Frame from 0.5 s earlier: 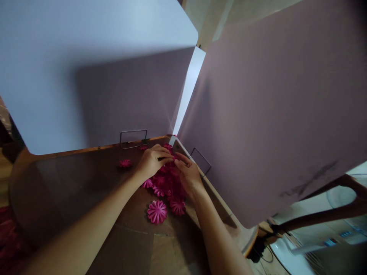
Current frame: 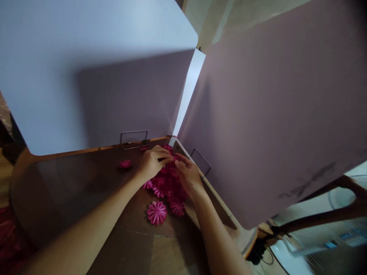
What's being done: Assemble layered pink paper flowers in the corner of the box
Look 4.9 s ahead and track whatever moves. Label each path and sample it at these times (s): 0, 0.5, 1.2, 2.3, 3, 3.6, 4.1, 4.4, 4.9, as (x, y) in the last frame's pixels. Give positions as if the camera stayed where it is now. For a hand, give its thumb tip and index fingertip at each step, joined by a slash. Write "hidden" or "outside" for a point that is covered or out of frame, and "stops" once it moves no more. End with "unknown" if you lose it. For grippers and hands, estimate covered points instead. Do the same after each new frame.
left hand: (174, 158)/(175, 158) (174, 157)/(174, 158) (174, 159)/(176, 161) (176, 160)/(176, 159) (174, 157)/(175, 158) (161, 145)/(162, 145) (172, 156)/(174, 153) (174, 161)/(177, 157) (176, 159)/(177, 158)

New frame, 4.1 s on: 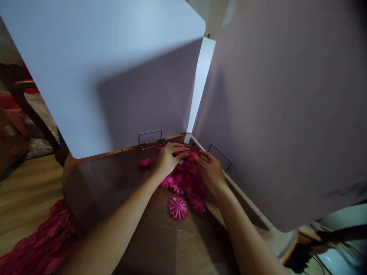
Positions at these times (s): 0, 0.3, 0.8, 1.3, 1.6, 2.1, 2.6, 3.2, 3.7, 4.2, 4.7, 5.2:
right hand: (195, 157)/(199, 152) (194, 157)/(198, 153) (194, 158)/(199, 155) (194, 158)/(201, 155) (195, 157)/(202, 155) (192, 158)/(191, 156) (190, 159)/(189, 159) (193, 157)/(192, 157) (193, 158)/(191, 157) (192, 158)/(194, 161) (195, 156)/(194, 154) (193, 157)/(191, 158)

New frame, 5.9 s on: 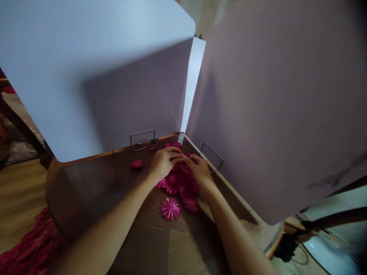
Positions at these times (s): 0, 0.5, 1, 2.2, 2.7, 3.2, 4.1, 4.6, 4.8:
left hand: (184, 158)/(186, 156) (184, 158)/(186, 157) (184, 156)/(186, 157) (183, 154)/(183, 153) (182, 153)/(182, 153) (183, 152)/(181, 153) (180, 151)/(181, 148) (184, 156)/(186, 154) (183, 156)/(186, 155)
right hand: (183, 156)/(185, 162) (184, 156)/(188, 163) (187, 155)/(187, 161) (188, 155)/(186, 158) (189, 155)/(187, 159) (188, 155)/(187, 158) (188, 156)/(188, 155) (184, 158)/(183, 157) (184, 158)/(183, 160)

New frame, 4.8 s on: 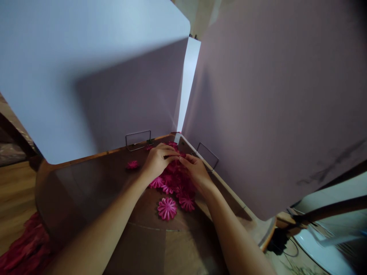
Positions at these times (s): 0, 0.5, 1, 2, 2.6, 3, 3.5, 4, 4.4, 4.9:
left hand: (179, 156)/(181, 155) (179, 157)/(181, 155) (179, 156)/(180, 156) (168, 144)/(168, 142) (172, 145)/(172, 142) (181, 156)/(183, 151) (181, 155)/(182, 153) (181, 154)/(182, 154) (181, 154)/(182, 155) (182, 158)/(182, 157)

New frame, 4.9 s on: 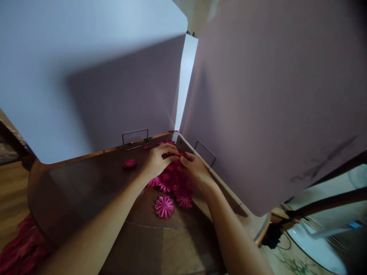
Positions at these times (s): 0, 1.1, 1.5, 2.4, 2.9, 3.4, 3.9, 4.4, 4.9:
left hand: (179, 156)/(179, 155) (176, 152)/(175, 151) (163, 140)/(163, 139) (178, 155)/(179, 152) (175, 150)/(175, 150) (165, 142)/(165, 143) (174, 149)/(176, 151) (177, 154)/(180, 149) (177, 153)/(180, 151)
right hand: (179, 157)/(177, 157) (182, 153)/(182, 158) (186, 150)/(185, 153) (179, 155)/(178, 154) (182, 152)/(179, 155) (188, 149)/(187, 151) (182, 154)/(183, 152) (179, 154)/(177, 154) (179, 154)/(177, 154)

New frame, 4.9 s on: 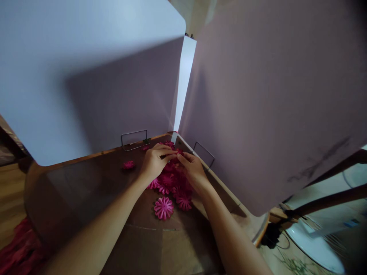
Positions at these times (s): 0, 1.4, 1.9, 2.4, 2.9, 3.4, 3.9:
left hand: (176, 154)/(178, 152) (170, 146)/(169, 146) (172, 149)/(173, 150) (176, 157)/(177, 156) (176, 156)/(178, 154) (173, 168)/(171, 167) (178, 173)/(174, 174)
right hand: (178, 155)/(176, 155) (179, 154)/(180, 158) (183, 153)/(183, 152) (178, 155)/(178, 155) (177, 157)/(177, 159) (184, 151)/(184, 154) (187, 151)/(185, 153)

